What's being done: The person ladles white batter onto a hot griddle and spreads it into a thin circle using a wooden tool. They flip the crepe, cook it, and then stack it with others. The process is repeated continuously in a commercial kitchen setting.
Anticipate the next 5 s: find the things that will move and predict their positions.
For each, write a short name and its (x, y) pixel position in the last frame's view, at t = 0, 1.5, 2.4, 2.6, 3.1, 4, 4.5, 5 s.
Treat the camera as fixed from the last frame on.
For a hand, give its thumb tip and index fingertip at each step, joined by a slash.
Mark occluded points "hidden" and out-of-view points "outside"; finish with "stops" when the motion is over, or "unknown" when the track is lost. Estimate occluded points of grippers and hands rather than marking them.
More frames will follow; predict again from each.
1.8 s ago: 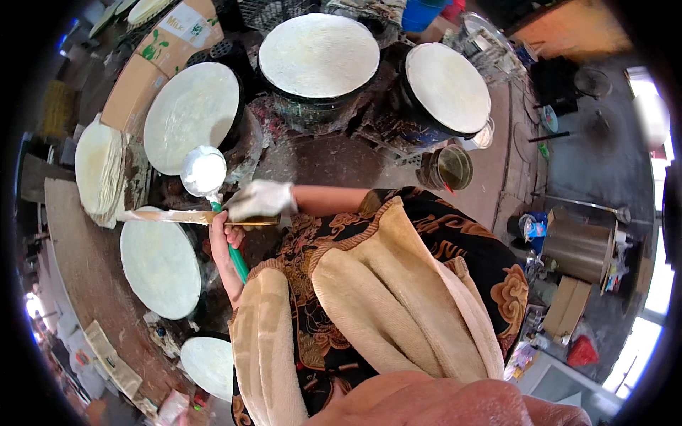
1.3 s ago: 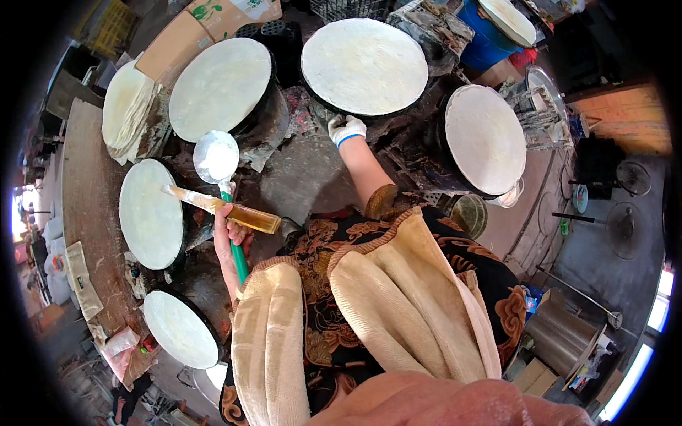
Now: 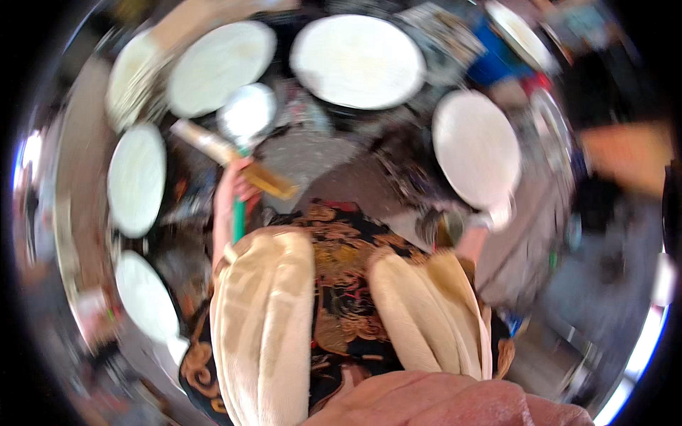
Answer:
green-handled metal ladle: (244, 151) (179, 237) (188, 222) (187, 222) (185, 224) (160, 247) (142, 242) (136, 223)
long wooden spreader: (234, 160) (181, 252) (187, 236) (186, 236) (185, 239) (164, 258) (148, 256) (140, 237)
thin round crepe: (357, 61) (357, 61) (368, 63) (369, 61) outside (160, 13) (177, 17) (184, 23)
left hand: (253, 152)/(246, 165) (183, 248)/(186, 263) (189, 230)/(192, 248) (189, 230)/(191, 248) (188, 233)/(191, 253) (170, 254)/(175, 263) (150, 248)/(157, 259) (144, 229)/(149, 239)
right hand: (500, 212)/(492, 202) (369, 126)/(376, 101) (379, 107)/(375, 96) (381, 94)/(383, 88) outside outside outside/(216, 1) (207, 16)/(211, 16)

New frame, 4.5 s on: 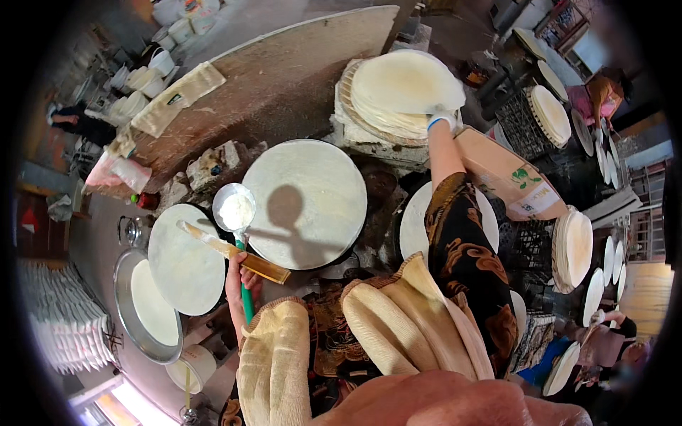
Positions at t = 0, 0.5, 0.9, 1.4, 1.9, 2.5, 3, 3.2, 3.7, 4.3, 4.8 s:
green-handled metal ladle: (240, 240) (251, 225) (255, 230) (238, 252) (195, 312) (159, 311) (168, 314) (135, 305) (60, 299) (134, 288) outside
long wooden spreader: (234, 252) (244, 238) (248, 242) (230, 257) (257, 228) (154, 298) (165, 317) (141, 308) (86, 290) (171, 278) outside
thin round crepe: (408, 82) (408, 92) (421, 93) (391, 88) stops
left hand: (242, 251)/(240, 264) (253, 237)/(250, 249) (255, 243)/(252, 255) (245, 263)/(241, 271) (196, 316)/(207, 330) (160, 311)/(163, 312) (168, 309)/(168, 312) (132, 298)/(134, 300) (63, 297)/(63, 293) (136, 292)/(139, 290) outside
right hand: (440, 102)/(442, 111) (427, 117)/(428, 120) (428, 120)/(428, 122) (288, 246)/(282, 236) (273, 286)/(268, 273) (172, 302)/(172, 292) (171, 319)/(178, 320) (152, 319)/(156, 319) (98, 298)/(102, 298) (208, 329)/(214, 310) outside

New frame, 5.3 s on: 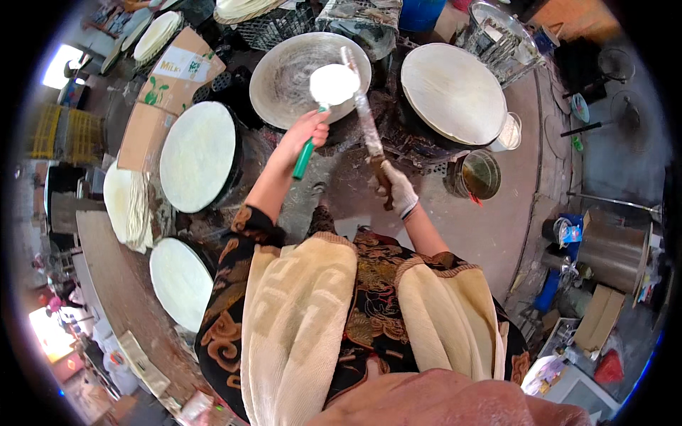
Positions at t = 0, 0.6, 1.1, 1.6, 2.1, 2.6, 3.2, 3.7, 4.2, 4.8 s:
green-handled metal ladle: (323, 110) (329, 50) (291, 49) (277, 57) (258, 76) (262, 72) (260, 75) (247, 94) (246, 116) (265, 147)
long wooden spreader: (368, 126) (374, 108) (328, 80) (327, 72) (344, 73) (334, 37) (308, 59) (314, 77) (319, 42) (292, 81)
left hand: (329, 114)/(328, 116) (313, 62)/(322, 46) (277, 66)/(288, 47) (268, 75)/(275, 55) (254, 94)/(255, 75) (257, 93)/(259, 73) (253, 96)/(257, 76) (244, 117)/(242, 95) (246, 136)/(241, 115) (261, 169)/(259, 147)
right hand: (387, 163)/(374, 167) (370, 151)/(379, 145) (328, 108)/(335, 108) (337, 101)/(342, 99) (351, 94)/(352, 95) (351, 65)/(356, 61) (333, 85)/(338, 80) (334, 83)/(336, 84) (342, 58)/(344, 62) (340, 70)/(345, 73)

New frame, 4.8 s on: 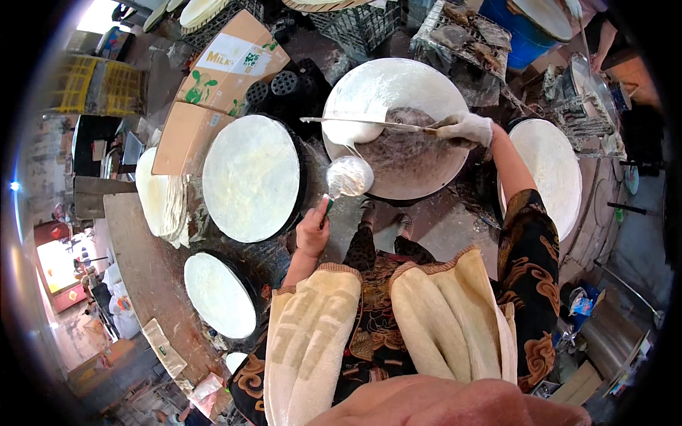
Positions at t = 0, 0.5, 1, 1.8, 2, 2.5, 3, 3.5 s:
green-handled metal ladle: (334, 196) (257, 173) (239, 189) (233, 210) (233, 217) (234, 215) (219, 244) (239, 236)
long wooden spreader: (378, 124) (408, 109) (381, 78) (387, 111) (399, 148) (365, 187) (416, 153) (431, 138)
left hand: (324, 218)/(327, 197) (277, 183)/(259, 168) (246, 192)/(248, 196) (237, 214)/(245, 225) (238, 220)/(249, 237) (236, 216)/(243, 221) (228, 248)/(229, 247) (246, 245)/(246, 223)
right hand: (439, 136)/(439, 132) (449, 115)/(441, 112) (436, 94)/(432, 94) (456, 104)/(451, 102) (464, 125)/(459, 119) (392, 243)/(389, 232) (425, 208)/(432, 201) (447, 187)/(455, 179)

